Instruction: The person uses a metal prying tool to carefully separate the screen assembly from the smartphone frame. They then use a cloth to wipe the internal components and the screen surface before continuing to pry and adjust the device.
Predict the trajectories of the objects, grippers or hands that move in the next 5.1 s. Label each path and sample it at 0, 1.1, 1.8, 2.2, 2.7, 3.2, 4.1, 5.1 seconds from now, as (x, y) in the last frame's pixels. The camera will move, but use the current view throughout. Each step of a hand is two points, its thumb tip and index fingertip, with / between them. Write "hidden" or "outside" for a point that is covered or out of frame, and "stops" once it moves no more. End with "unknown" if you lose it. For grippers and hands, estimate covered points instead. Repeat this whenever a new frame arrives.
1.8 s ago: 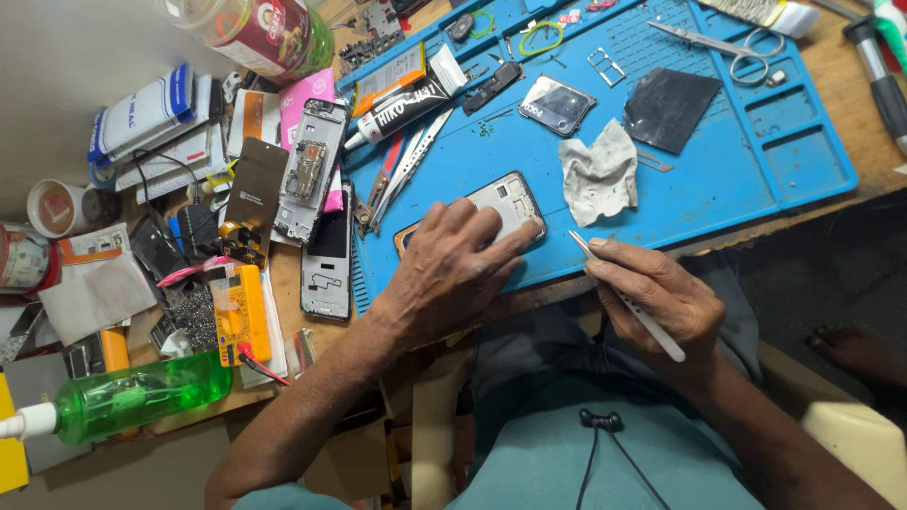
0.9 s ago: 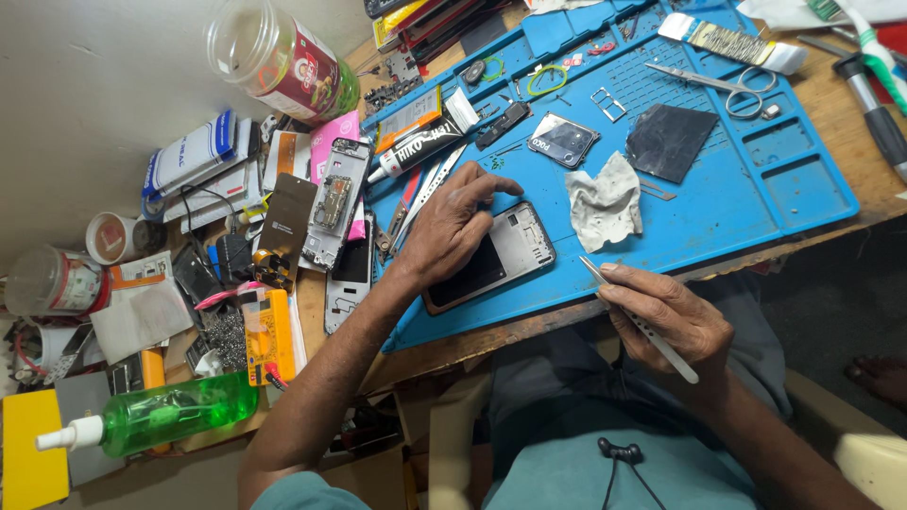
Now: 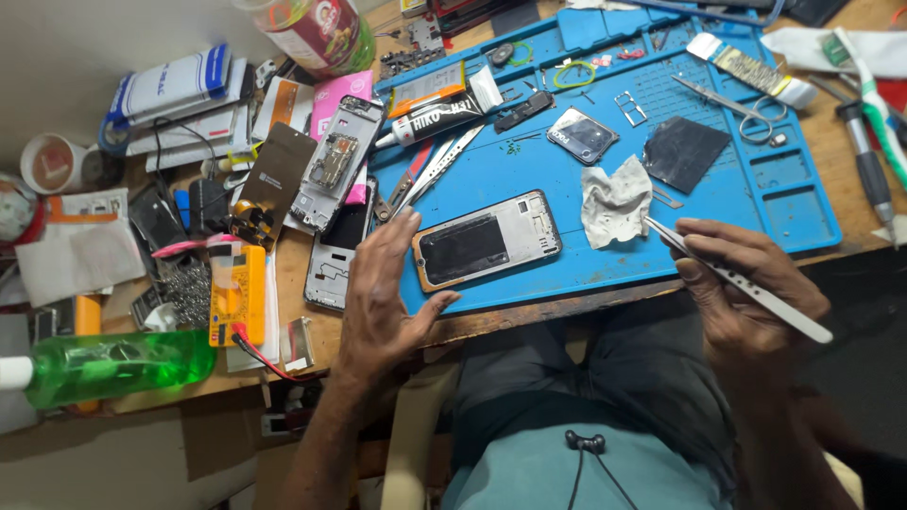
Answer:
smartphone frame with orange edge: (486, 241) (514, 144) (509, 111) (510, 111) (508, 135) (503, 213) (504, 232) (506, 244)
metal tweezers: (737, 279) (652, 146) (570, 86) (567, 95) (567, 132) (605, 191) (623, 204) (558, 193)
left hand: (456, 297)/(415, 221) (467, 191)/(422, 92) (445, 97)/(442, 71) (430, 92)/(440, 71) (438, 92)/(449, 79) (494, 151)/(501, 159) (502, 158)/(504, 164) (478, 160)/(488, 156)
right hand: (681, 260)/(692, 247) (566, 145)/(583, 103) (493, 88)/(504, 50) (500, 95)/(510, 63) (491, 122)/(506, 79) (553, 174)/(568, 148) (595, 187)/(595, 153) (529, 187)/(533, 152)

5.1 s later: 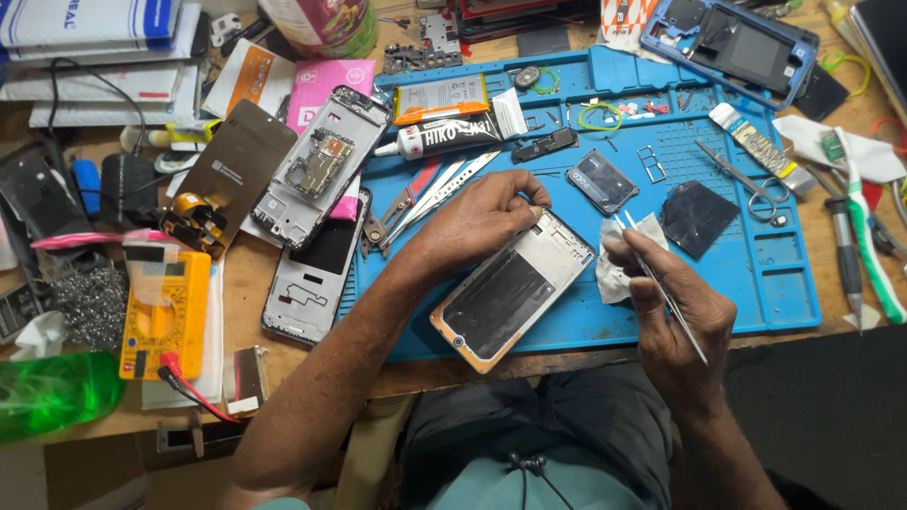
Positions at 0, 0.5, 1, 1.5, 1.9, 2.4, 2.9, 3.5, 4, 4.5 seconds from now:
smartphone frame with orange edge: (512, 290) (497, 287) (491, 287) (493, 290) (528, 274) (584, 253) (584, 299) (562, 284) stops
metal tweezers: (663, 288) (616, 262) (585, 261) (586, 262) (678, 271) (623, 281) (630, 320) (564, 349) (542, 342) (553, 335)
left hand: (537, 218)/(542, 211) (527, 213)/(531, 212) (524, 210)/(527, 209) (525, 210)/(529, 206) (524, 194)/(539, 184) (532, 190)/(555, 163) (488, 209)/(489, 180) (463, 303)/(510, 219) stops
right hand: (627, 274)/(631, 233) (578, 243)/(579, 219) (555, 241)/(558, 216) (555, 241)/(558, 217) (644, 252)/(651, 220) (557, 329)/(630, 235) (606, 387)/(604, 275) (526, 331)/(522, 305) (504, 323)/(500, 298) (510, 321)/(503, 299)

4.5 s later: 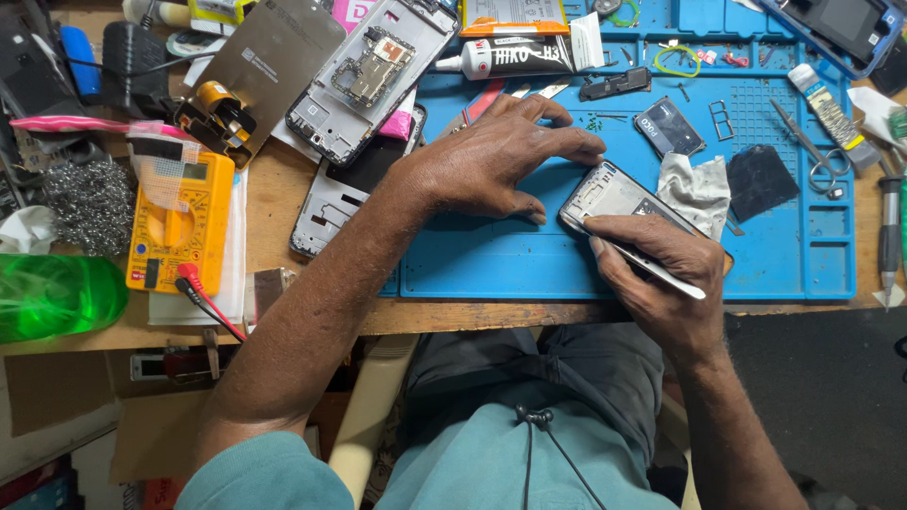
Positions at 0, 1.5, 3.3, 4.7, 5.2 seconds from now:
smartphone frame with orange edge: (638, 215) (627, 238) (691, 308) stops
metal tweezers: (645, 262) (601, 270) hidden (841, 320) (859, 278)
left hand: (538, 224)/(604, 146) (507, 227)/(566, 159) (233, 98)/(208, 9) (597, 269)/(579, 252) (581, 239)/(567, 226)
right hand: (595, 246)/(593, 223) (577, 274)/(573, 249) unknown

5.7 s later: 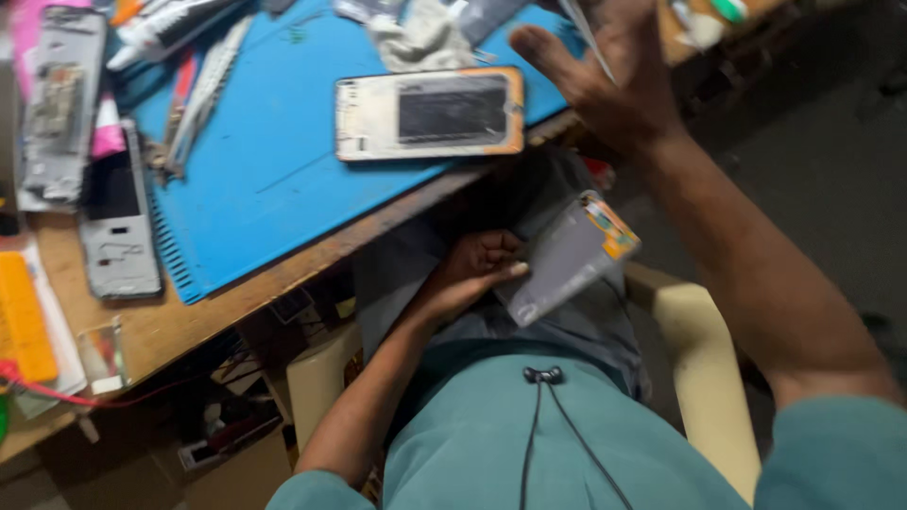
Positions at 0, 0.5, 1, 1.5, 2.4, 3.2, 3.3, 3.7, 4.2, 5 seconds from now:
smartphone frame with orange edge: (429, 115) (429, 115) (429, 115) (429, 115) (429, 115) (332, 107) (331, 107) (325, 105) stops
metal tweezers: (585, 31) (533, 43) (535, 34) (498, 43) (429, 60) (407, 78) (406, 78) (422, 62) (385, 151) (384, 228)
grey phone screen with orange flex cable: (567, 259) outside outside hidden hidden hidden hidden hidden hidden hidden
left hand: (528, 264)/(530, 253) (863, 278)/(876, 266) outside (527, 296)/(545, 272) (259, 110)/outside (267, 170)/(230, 23) (268, 169)/(233, 24) (264, 163)/(220, 22) (229, 124)/(227, 121) (302, 214)/(308, 207)
right hand: (515, 42)/outside (502, 63)/outside (480, 70)/outside (491, 91)/outside (412, 153)/(402, 39) (371, 83)/(364, 65) (370, 82)/(364, 66) (377, 61)/(372, 51) (347, 150)/(341, 132) (365, 228)/(345, 205)

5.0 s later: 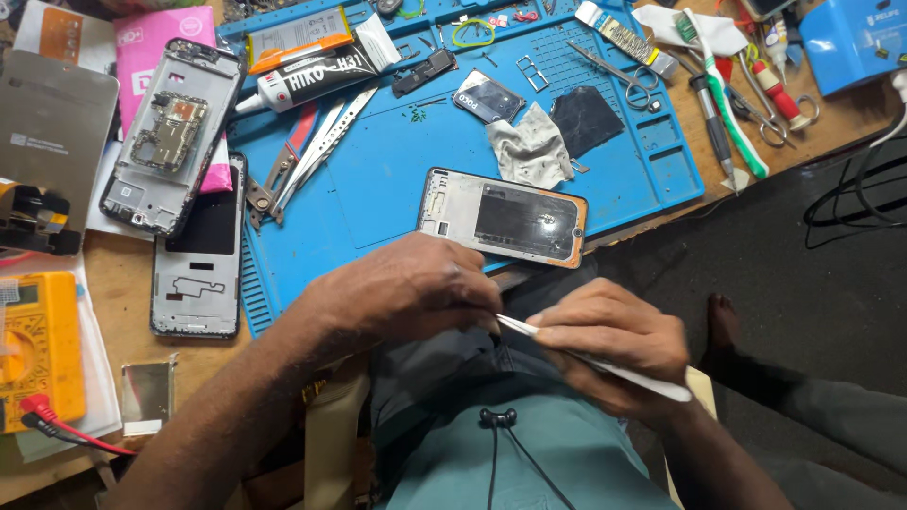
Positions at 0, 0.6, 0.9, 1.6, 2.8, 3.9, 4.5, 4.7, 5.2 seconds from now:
smartphone frame with orange edge: (502, 218) (503, 221) (501, 219) (502, 218) (507, 242) stops
metal tweezers: (592, 358) (645, 267) (643, 260) (639, 254) hidden hidden hidden hidden hidden
crumpled white cloth: (530, 147) (530, 147) (530, 147) (530, 147) (540, 132) (278, 299) outside outside outside
left hand: (484, 322)/(485, 314) (439, 269)/(451, 160) (439, 266)/(451, 160) (438, 263)/(450, 162) (426, 221)/(419, 145) outside outside outside outside
right hand: (557, 348)/(556, 331) (610, 244)/(610, 228) (607, 237)/(602, 220) (605, 231)/(603, 215) (552, 130)/(567, 121) (271, 355)/(226, 345) outside outside outside

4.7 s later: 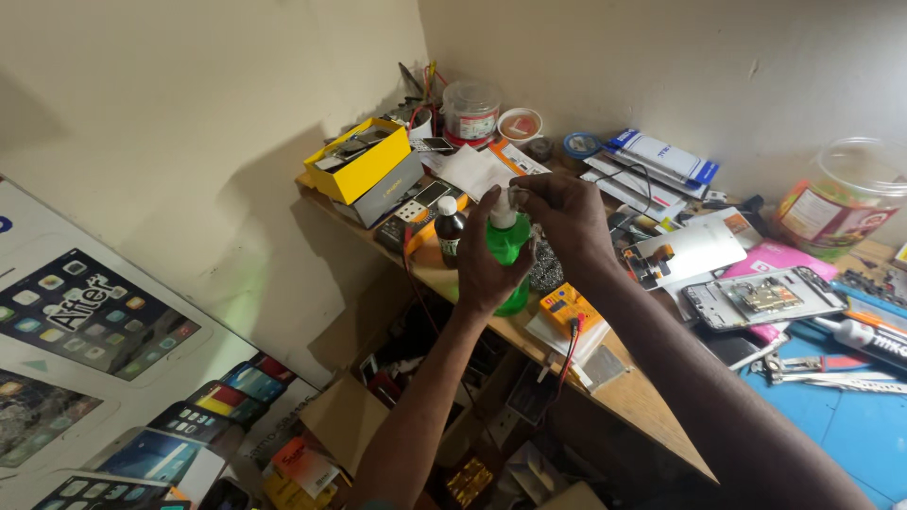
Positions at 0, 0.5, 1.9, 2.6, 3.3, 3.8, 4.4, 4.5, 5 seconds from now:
crumpled white cloth: (516, 193) (516, 194) outside outside outside hidden hidden hidden hidden
left hand: (535, 238)/(493, 189) (541, 233)/(499, 188) outside outside outside outside stops
right hand: (519, 197)/(514, 186) (520, 194)/(514, 184) outside outside outside outside outside outside outside

